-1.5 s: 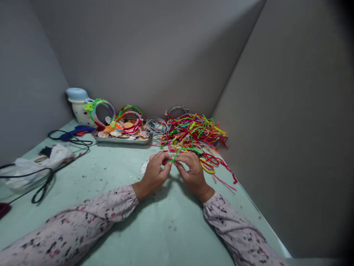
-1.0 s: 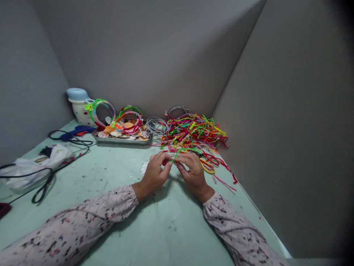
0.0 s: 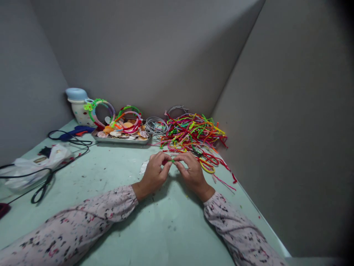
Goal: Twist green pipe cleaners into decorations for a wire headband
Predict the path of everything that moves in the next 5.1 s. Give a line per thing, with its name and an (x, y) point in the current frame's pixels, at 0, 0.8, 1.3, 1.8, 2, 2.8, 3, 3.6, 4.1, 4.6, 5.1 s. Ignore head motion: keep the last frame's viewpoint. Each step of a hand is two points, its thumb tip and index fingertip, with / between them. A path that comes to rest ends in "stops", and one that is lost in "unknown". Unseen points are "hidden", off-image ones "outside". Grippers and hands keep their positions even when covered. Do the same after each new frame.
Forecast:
green pipe cleaner: (173, 160) (173, 161) (174, 162) (175, 163) (175, 163) (176, 164) (175, 163) (175, 163) (175, 166) (175, 170) (175, 171)
right hand: (176, 162)/(173, 160) (175, 163)/(174, 162) (176, 163)/(175, 163) (176, 161)/(174, 164) (177, 162)/(175, 166) (177, 161)/(177, 168) (179, 160)/(177, 162) (179, 162)/(176, 164) (183, 159)/(180, 156) (179, 160)/(176, 160) (178, 161)/(176, 161)

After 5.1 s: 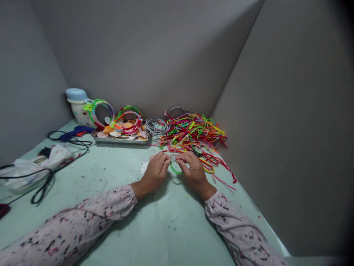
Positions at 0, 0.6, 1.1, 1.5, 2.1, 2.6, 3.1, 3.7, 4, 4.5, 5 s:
green pipe cleaner: (175, 171) (175, 169) (176, 168) (176, 167) (177, 167) (176, 167) (177, 167) (178, 167) (179, 167) (186, 172) (188, 166)
right hand: (178, 160)/(175, 160) (179, 160)/(176, 160) (179, 160)/(176, 160) (179, 160)/(176, 160) (179, 160)/(176, 161) (180, 160)/(176, 160) (180, 160)/(177, 160) (179, 162)/(177, 162) (178, 163)/(176, 163) (174, 167)/(174, 162) (176, 164)/(175, 161)

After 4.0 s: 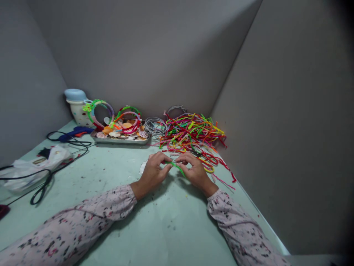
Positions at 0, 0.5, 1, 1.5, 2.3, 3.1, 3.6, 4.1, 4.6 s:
green pipe cleaner: (178, 167) (186, 172) (188, 166) (187, 161) (182, 156) (179, 155) (175, 152) stops

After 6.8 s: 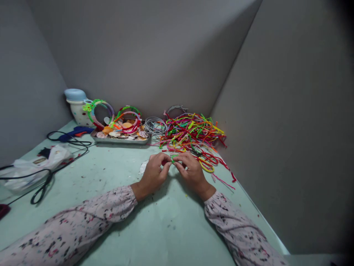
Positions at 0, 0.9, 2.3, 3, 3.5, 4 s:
right hand: (176, 163)/(173, 160) (176, 162)/(172, 160) (176, 161)/(173, 163) (177, 161)/(173, 165) (181, 158)/(179, 156) (182, 158)/(179, 162)

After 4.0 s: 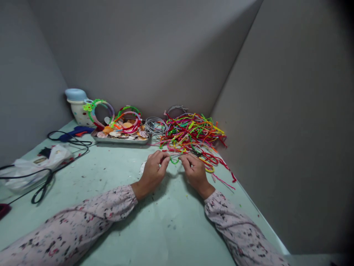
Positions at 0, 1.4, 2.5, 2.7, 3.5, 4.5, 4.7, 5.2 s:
left hand: (169, 158)/(171, 160) (168, 161)/(172, 158) (170, 162)/(172, 159) (171, 162)/(172, 160) stops

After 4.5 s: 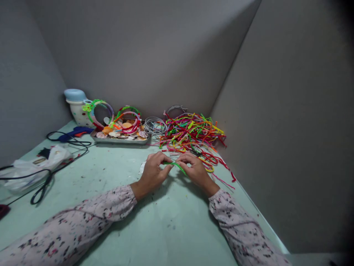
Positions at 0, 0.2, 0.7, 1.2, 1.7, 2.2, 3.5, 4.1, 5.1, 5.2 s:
green pipe cleaner: (179, 166) (179, 165) (180, 165) (180, 165) (181, 166) (182, 168) (179, 154) (180, 153) (177, 154) (177, 155)
left hand: (172, 164)/(171, 164) (172, 164)/(172, 161) (172, 163)/(172, 162) (171, 163)/(172, 163) (170, 162)/(171, 164) (170, 162)/(170, 165) (168, 158)/(169, 160) (170, 161)/(170, 163) stops

